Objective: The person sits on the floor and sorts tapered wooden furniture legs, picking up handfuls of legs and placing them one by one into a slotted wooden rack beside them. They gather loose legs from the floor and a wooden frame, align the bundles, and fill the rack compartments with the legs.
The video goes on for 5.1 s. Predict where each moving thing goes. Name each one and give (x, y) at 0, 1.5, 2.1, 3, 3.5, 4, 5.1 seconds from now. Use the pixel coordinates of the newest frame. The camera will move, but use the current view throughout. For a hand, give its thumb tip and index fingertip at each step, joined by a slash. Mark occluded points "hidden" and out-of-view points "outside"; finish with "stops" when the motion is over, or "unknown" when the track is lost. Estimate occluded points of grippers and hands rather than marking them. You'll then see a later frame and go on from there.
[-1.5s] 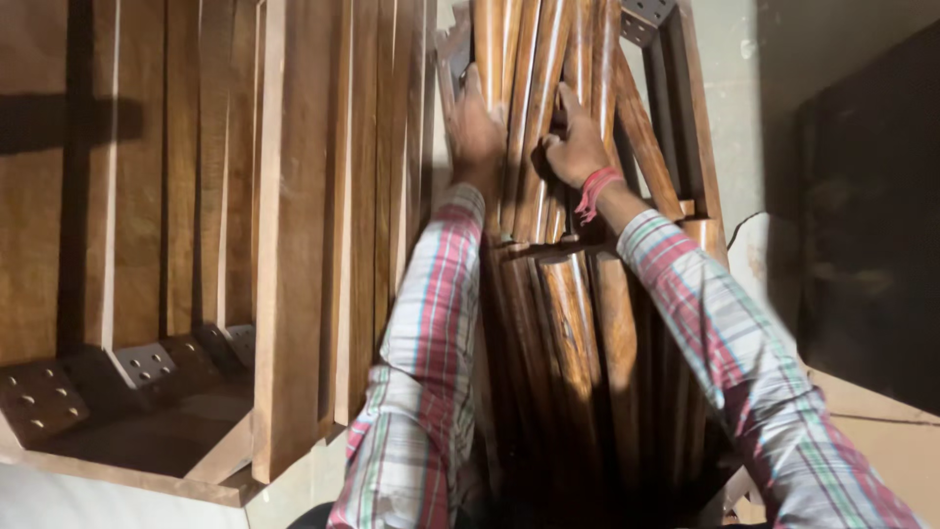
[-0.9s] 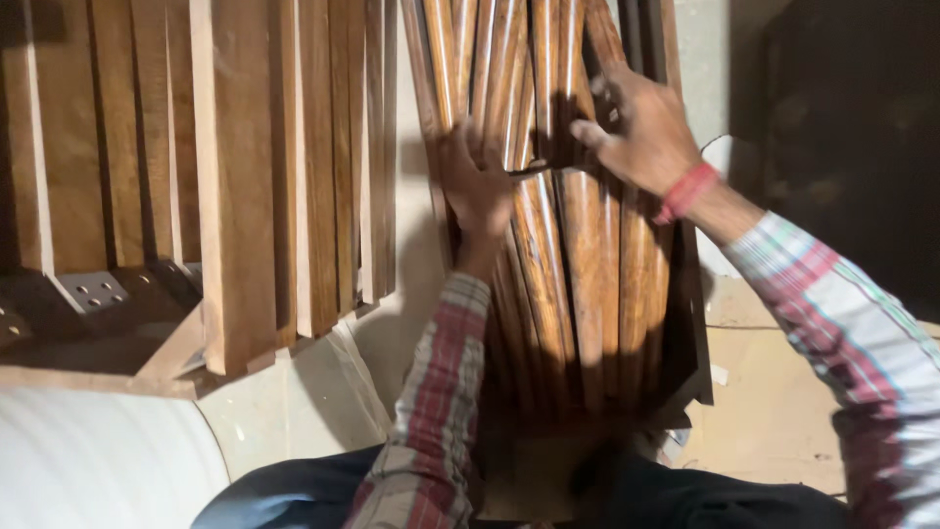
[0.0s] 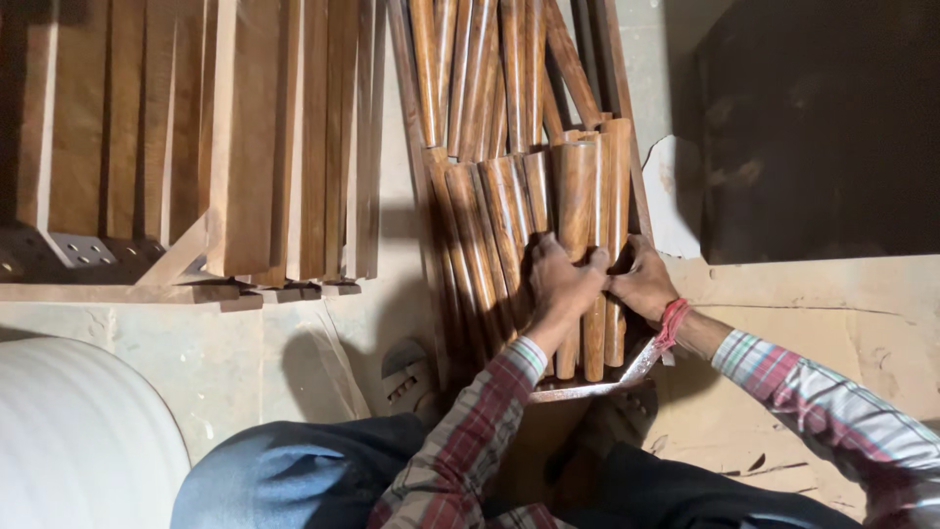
bundle of five tapered wooden legs: (587, 242) (665, 201) (618, 273) (619, 279) (611, 284) (576, 274) (615, 284)
left hand: (603, 251)/(540, 233) (619, 276)/(605, 210) (600, 316)/(591, 227) (604, 339)/(595, 235) (610, 332)/(589, 231) (556, 273)/(570, 226) (612, 322)/(596, 237)
right hand: (594, 279)/(627, 237) (599, 278)/(636, 204) (597, 322)/(616, 220) (613, 317)/(634, 216) (617, 319)/(620, 208) (599, 312)/(597, 208) (644, 304)/(623, 210)

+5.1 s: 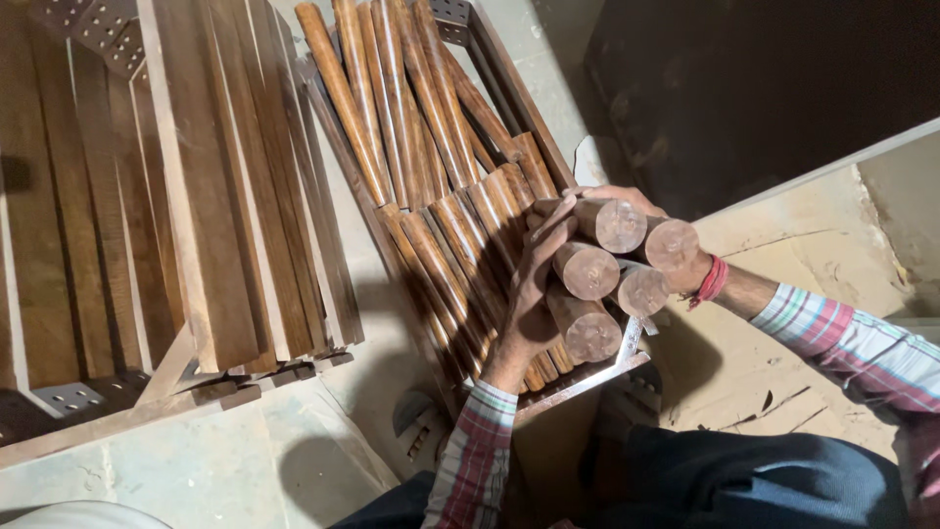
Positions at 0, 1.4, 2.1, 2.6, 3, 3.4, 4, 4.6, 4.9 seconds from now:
bundle of five tapered wooden legs: (607, 269) (635, 235) (594, 186) (475, 2) (454, 21) (450, 44) (450, 65) (447, 67) (445, 59)
left hand: (612, 299)/(571, 224) (648, 279)/(589, 197) (590, 204)/(545, 157) outside (466, 8)/outside (458, 47)/(420, 19) (476, 119)/(429, 91) (473, 97)/(426, 93) (492, 116)/(461, 108)
right hand: (635, 272)/(589, 194) (631, 271)/(610, 194) (569, 225)/(567, 182) (473, 42)/outside (456, 43)/outside (472, 85)/(472, 21) (493, 117)/(498, 85) (473, 99)/(485, 88) (471, 98)/(483, 90)

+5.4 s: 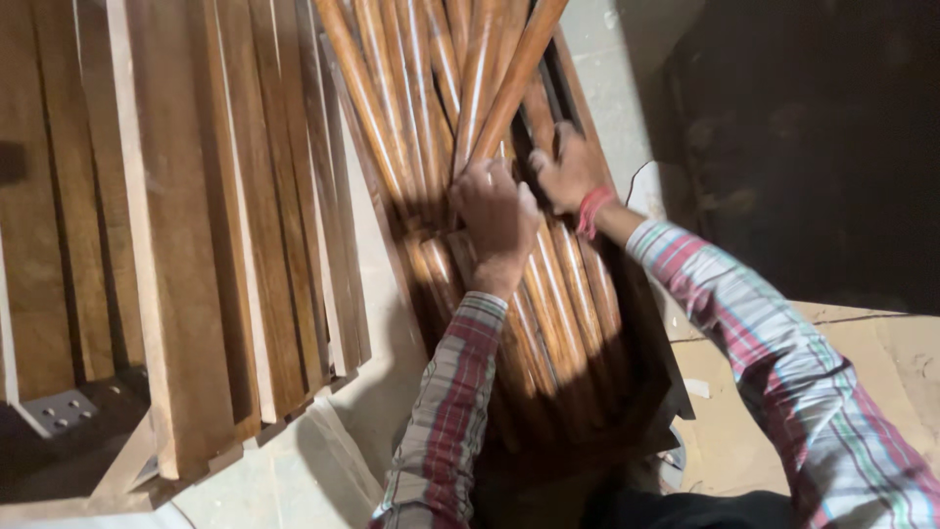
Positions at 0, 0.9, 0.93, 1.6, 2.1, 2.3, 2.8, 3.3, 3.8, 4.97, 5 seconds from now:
bundle of five tapered wooden legs: (492, 73) (478, 59) (480, 59) (497, 79) (500, 153) stops
pair of tapered wooden legs: hidden hidden hidden (580, 287) (580, 287) (580, 287) (592, 311) (573, 316) (650, 367) (611, 409) (610, 407)
left hand: (521, 182)/(501, 160) (508, 93)/(481, 84) (512, 91)/(485, 81) (509, 125)/(514, 108) (550, 200)/(534, 175) (604, 190)/(572, 160) (612, 211)/(590, 182) (610, 303)/(569, 273) (692, 453)/(674, 383) (618, 473)/(585, 434) (618, 473)/(581, 433)
right hand: (541, 158)/(558, 138) (517, 120)/(525, 114) (516, 114)/(528, 109) (541, 121)/(535, 109) (585, 194)/(597, 182) (612, 223)/(626, 202) (618, 310)/(634, 261) (574, 380)/(568, 347) (614, 385)/(603, 333) (576, 427)/(549, 383) (572, 419)/(547, 378)

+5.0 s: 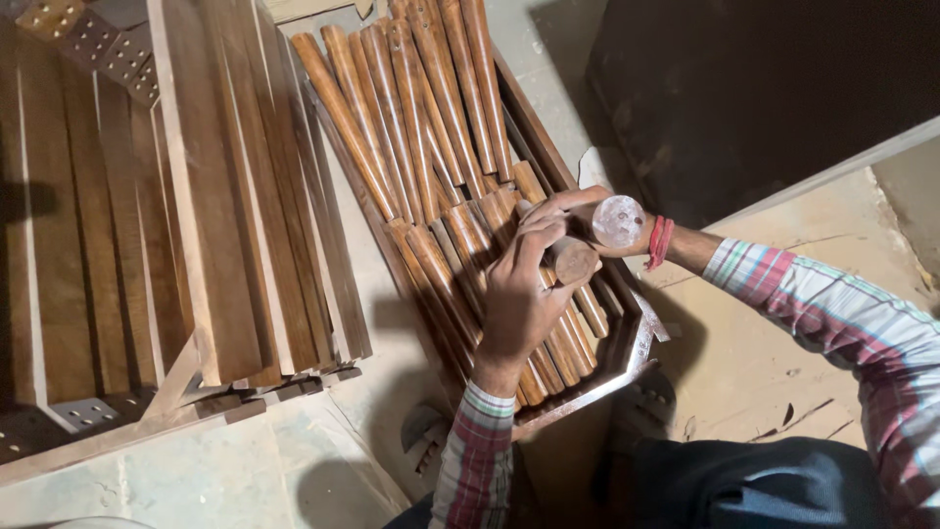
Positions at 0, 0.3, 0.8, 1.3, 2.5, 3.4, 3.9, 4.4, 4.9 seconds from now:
pair of tapered wooden legs: (582, 237) (572, 237) (568, 234) (563, 233) (448, 180) (462, 58) (487, 111) stops
pair of tapered wooden legs: hidden hidden hidden hidden hidden (528, 270) (528, 270) (527, 276) (591, 223)
left hand: (593, 264)/(558, 227) (583, 258)/(548, 227) (578, 248)/(545, 215) (552, 243)/(548, 206) (453, 151)/(433, 159) (472, 193)/(430, 175) (490, 232)/(456, 213) (494, 245)/(461, 233) (489, 232)/(454, 218)
right hand: (555, 250)/(530, 224) (556, 246)/(526, 216) (563, 248)/(531, 206) (553, 254)/(536, 190) (528, 288)/(521, 228) (473, 108)/(485, 72) (518, 264)/(544, 218) (524, 282)/(545, 240) (571, 242)/(568, 199)

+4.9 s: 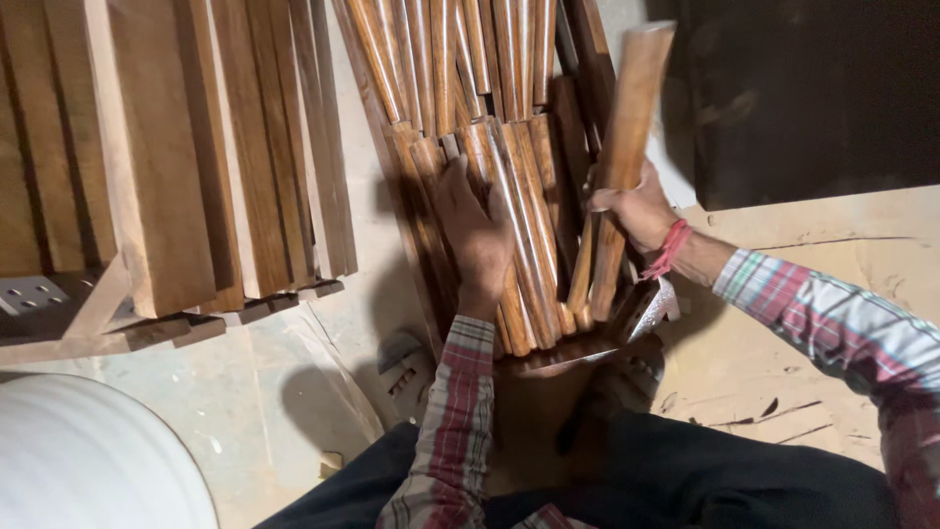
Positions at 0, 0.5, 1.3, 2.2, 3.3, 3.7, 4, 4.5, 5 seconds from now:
pair of tapered wooden legs: (620, 176) (616, 249) (581, 259) (592, 257) (581, 264) (564, 248) (511, 199) (383, 20) outside
left hand: (496, 178)/(456, 154) (666, 322)/(624, 178) (653, 289)/(559, 221) (656, 305)/(571, 239) (630, 279)/(560, 225) (623, 252)/(546, 203) (585, 207)/(478, 144) (451, 71)/(409, 53) (312, 84)/(295, 73)
right hand: (593, 206)/(602, 151) (572, 266)/(553, 205) (558, 285)/(525, 223) (559, 256)/(529, 205) (573, 273)/(527, 220) (557, 251)/(522, 209) (548, 249)/(536, 218) (479, 170)/(491, 85) (343, 7)/outside

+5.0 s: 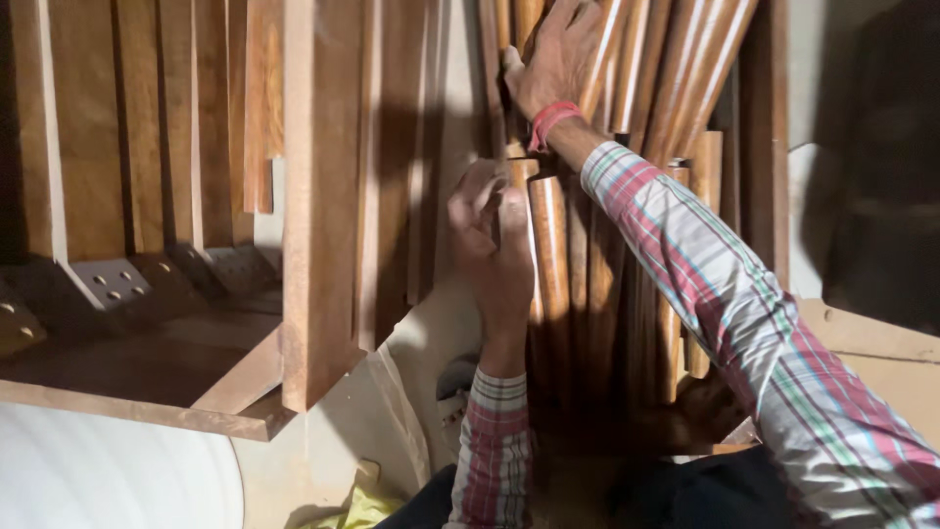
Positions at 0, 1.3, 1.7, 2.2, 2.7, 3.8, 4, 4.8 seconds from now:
pair of tapered wooden legs: (566, 44) (705, 377) stops
bundle of three tapered wooden legs: (609, 287) (655, 387) (654, 402) (653, 375) outside outside outside outside
left hand: (513, 199)/(487, 173) (672, 346)/(595, 328) (659, 347)/(572, 317) (677, 357)/(598, 315) (838, 521)/(799, 416) (813, 526)/(797, 441) outside/(811, 462) (838, 508)/(855, 453)
right hand: (513, 57)/(563, 0) (636, 369)/(643, 347) (611, 391)/(638, 340) (616, 372)/(637, 335) (703, 434)/(736, 376) (721, 470)/(792, 425) (729, 483)/(803, 438) (722, 449)/(740, 400)

